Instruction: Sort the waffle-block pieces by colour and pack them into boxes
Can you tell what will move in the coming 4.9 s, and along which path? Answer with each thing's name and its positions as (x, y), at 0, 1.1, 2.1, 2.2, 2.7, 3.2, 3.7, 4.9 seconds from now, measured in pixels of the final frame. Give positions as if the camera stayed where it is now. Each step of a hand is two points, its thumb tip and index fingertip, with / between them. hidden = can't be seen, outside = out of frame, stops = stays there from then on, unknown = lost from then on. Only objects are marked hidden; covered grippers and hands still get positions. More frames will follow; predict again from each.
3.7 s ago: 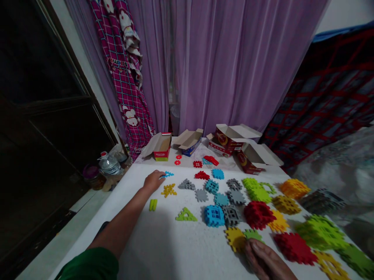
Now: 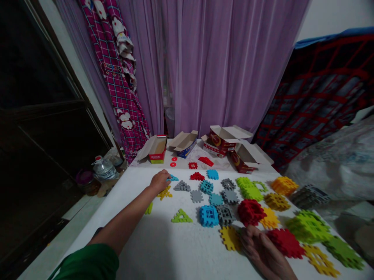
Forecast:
red square window piece: (193, 166) (192, 164) (219, 215) (224, 221) (236, 235) (240, 237) (246, 237) hidden
left hand: (169, 181)/(171, 179) (192, 169)/(190, 164) (215, 226)/(216, 204) (220, 232)/(221, 210) (229, 247)/(230, 224) (240, 240)/(234, 242) (247, 240)/(240, 243) (189, 210)/(190, 207)
right hand: (258, 235)/(247, 237) (268, 235)/(255, 239) (239, 234)/(225, 225) (241, 237)/(227, 227) (243, 249)/(234, 232) (242, 255)/(246, 233) (250, 255)/(256, 239) (252, 211)/(265, 206)

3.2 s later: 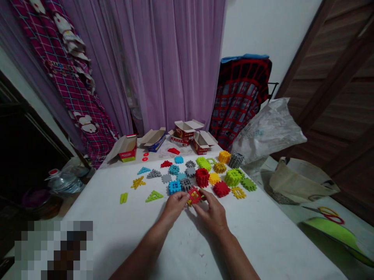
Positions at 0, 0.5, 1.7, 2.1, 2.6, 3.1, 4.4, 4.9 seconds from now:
red square window piece: (195, 195) (198, 194) hidden (222, 187) stops
small lime-green slotted piece: (123, 198) (123, 198) (123, 198) (127, 197) (131, 196) (150, 189) stops
left hand: (191, 194)/(190, 199) (194, 191)/(194, 198) (156, 186)/(159, 187) (135, 192)/(134, 187) (134, 195)/(132, 186) (147, 184)/(147, 177) (135, 189)/(141, 179) (139, 188)/(144, 178)
right hand: (195, 204)/(197, 190) (199, 202)/(203, 192) (201, 176)/(210, 171) (199, 196)/(198, 192) (192, 207)/(190, 205) (190, 208)/(188, 207) stops

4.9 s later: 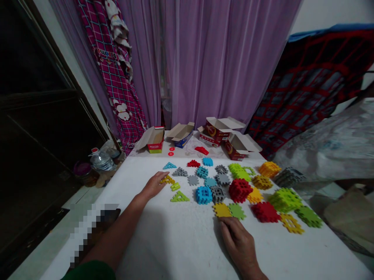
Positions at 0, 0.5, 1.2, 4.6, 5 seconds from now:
long red and green cardboard box: (155, 140) (155, 140) (155, 140) (140, 190) (144, 197)
left hand: (164, 182)/(169, 173) (168, 182)/(172, 172) (156, 176)/(156, 172) (142, 212)/(145, 211) (148, 223)/(151, 222)
right hand: (223, 224)/(219, 221) (226, 222)/(219, 220) (260, 218)/(252, 213) (260, 238)/(258, 228) (238, 240)/(235, 233)

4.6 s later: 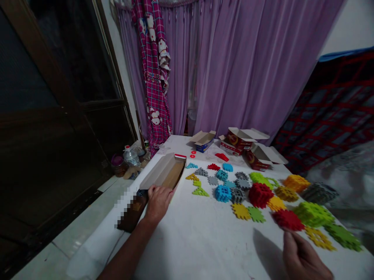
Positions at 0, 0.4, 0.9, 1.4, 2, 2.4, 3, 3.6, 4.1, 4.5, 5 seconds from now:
long red and green cardboard box: (171, 176) (175, 181) (179, 180) (183, 180) (186, 180) (186, 179) (186, 178) (185, 179) (183, 177) (184, 178) (183, 181)
green square waffle piece: (256, 215) (256, 215) (256, 215) (256, 215) (256, 215) (256, 215) (257, 213) (241, 205) (202, 169) (187, 169) (186, 171)
left hand: (172, 193)/(173, 194) (176, 201)/(178, 203) (180, 201)/(181, 198) (184, 200)/(184, 198) (183, 199)/(184, 193) (186, 199)/(187, 195) (185, 200)/(187, 195) (178, 195)/(181, 189) (182, 196)/(184, 192) (181, 193)/(183, 192) (182, 175)/(186, 177)
right hand: (279, 235)/(278, 229) (256, 233)/(253, 230) (250, 230)/(244, 231) (249, 230)/(242, 231) (266, 232)/(259, 231) (281, 235)/(275, 232) (255, 218)/(261, 215) (241, 213)/(247, 208) (203, 175)/(207, 170) (197, 169)/(199, 164) (233, 191)/(231, 190)

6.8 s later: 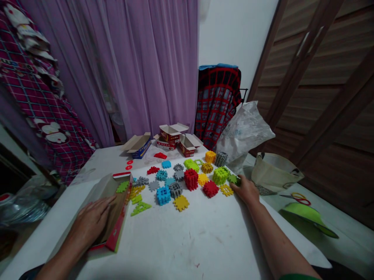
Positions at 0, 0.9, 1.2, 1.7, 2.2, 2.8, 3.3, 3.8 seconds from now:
stack of solid green square pieces: (234, 180) (190, 211) (165, 232) (171, 231) (163, 232) (124, 193) (124, 196) (122, 194)
left hand: (109, 206)/(117, 198) (120, 217)/(129, 206) (156, 241)/(161, 224) (171, 248)/(176, 219) (163, 246)/(165, 218) (124, 205)/(125, 188) (121, 206)/(123, 198) (122, 202)/(124, 203)
right hand: (232, 183)/(238, 176) (191, 219)/(193, 206) (172, 240)/(168, 223) (200, 222)/(198, 223) (200, 223)/(198, 224) (199, 225)/(199, 224) (199, 224)/(199, 224) (207, 217)/(205, 218)

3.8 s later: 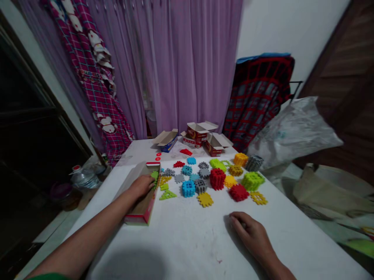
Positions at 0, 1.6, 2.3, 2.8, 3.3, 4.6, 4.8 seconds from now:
stack of green window pieces: (254, 178) (266, 179) (226, 208) (182, 219) (185, 221) (151, 188) (151, 188)
left hand: (154, 185)/(155, 187) (137, 180)/(138, 180) (166, 207)/(171, 202) (178, 229)/(177, 212) (184, 231)/(182, 211) (148, 200)/(151, 186) (149, 200)/(152, 184)
right hand: (233, 218)/(230, 218) (263, 184)/(267, 174) (229, 218)/(228, 198) (186, 231)/(184, 209) (208, 231)/(201, 220) (207, 227)/(202, 225) (207, 227)/(202, 226)

